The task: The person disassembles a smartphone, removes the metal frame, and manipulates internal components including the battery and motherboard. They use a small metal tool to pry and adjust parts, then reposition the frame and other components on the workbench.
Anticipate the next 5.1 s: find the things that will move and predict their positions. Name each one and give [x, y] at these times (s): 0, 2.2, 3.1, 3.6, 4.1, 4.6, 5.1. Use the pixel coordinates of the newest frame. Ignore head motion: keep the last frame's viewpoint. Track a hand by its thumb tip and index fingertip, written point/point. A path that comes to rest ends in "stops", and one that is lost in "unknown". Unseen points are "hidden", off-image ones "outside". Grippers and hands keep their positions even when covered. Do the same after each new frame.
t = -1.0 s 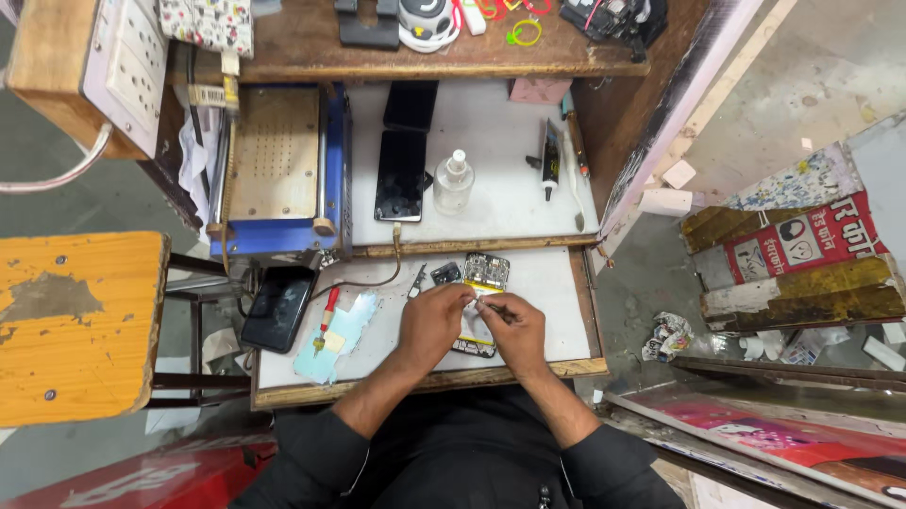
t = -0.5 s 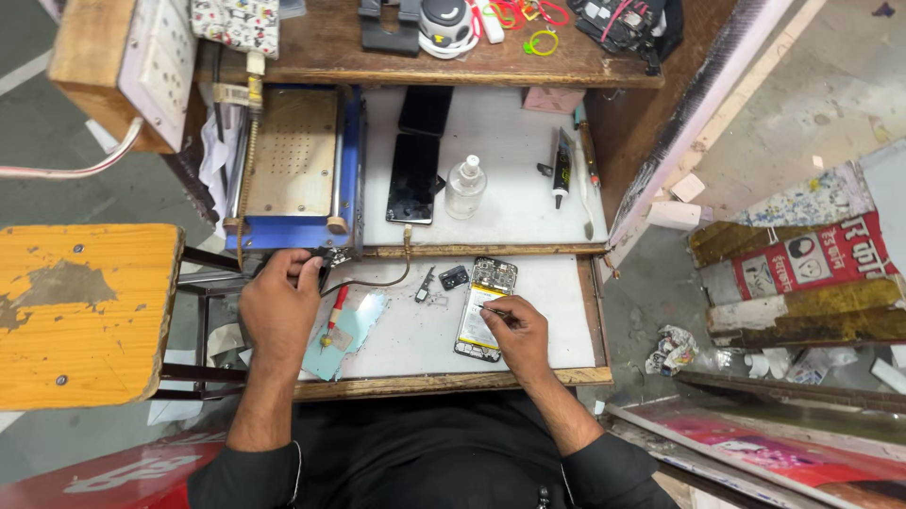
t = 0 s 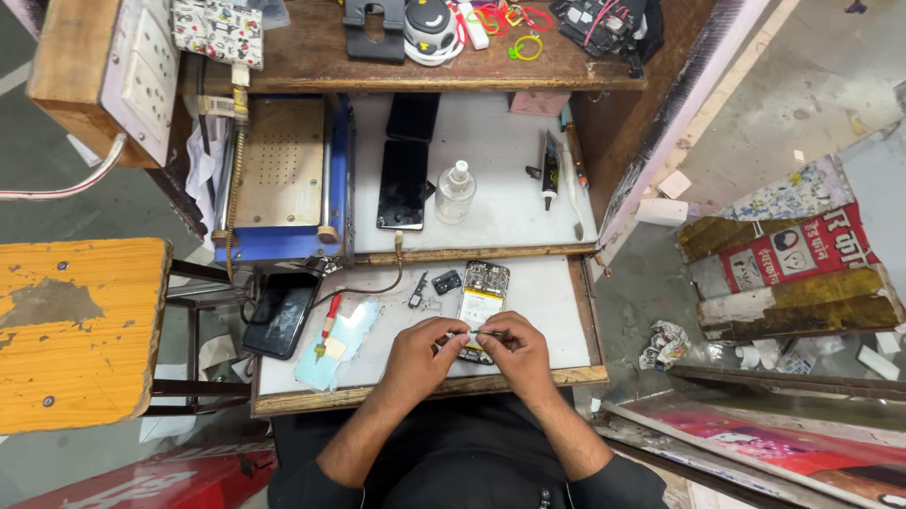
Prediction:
white cleaning toothbrush: [572, 194] [524, 386] [439, 322] [476, 345] [449, 351] [445, 318] [485, 321]
small green circuit board: [477, 334] [437, 336] [419, 336] [455, 332] [494, 328] [490, 329] [495, 341]
left hand: [465, 342]/[463, 326] outside [423, 341]/[417, 330] [442, 359]/[441, 342] [442, 360]/[440, 345] [449, 348]/[450, 341] [456, 356]/[458, 322]
right hand: [475, 334]/[477, 327] [522, 383]/[532, 386] [530, 433]/[562, 407] [470, 350]/[467, 333] [502, 323]/[496, 327] [494, 336]/[486, 340] [542, 303]/[501, 287]

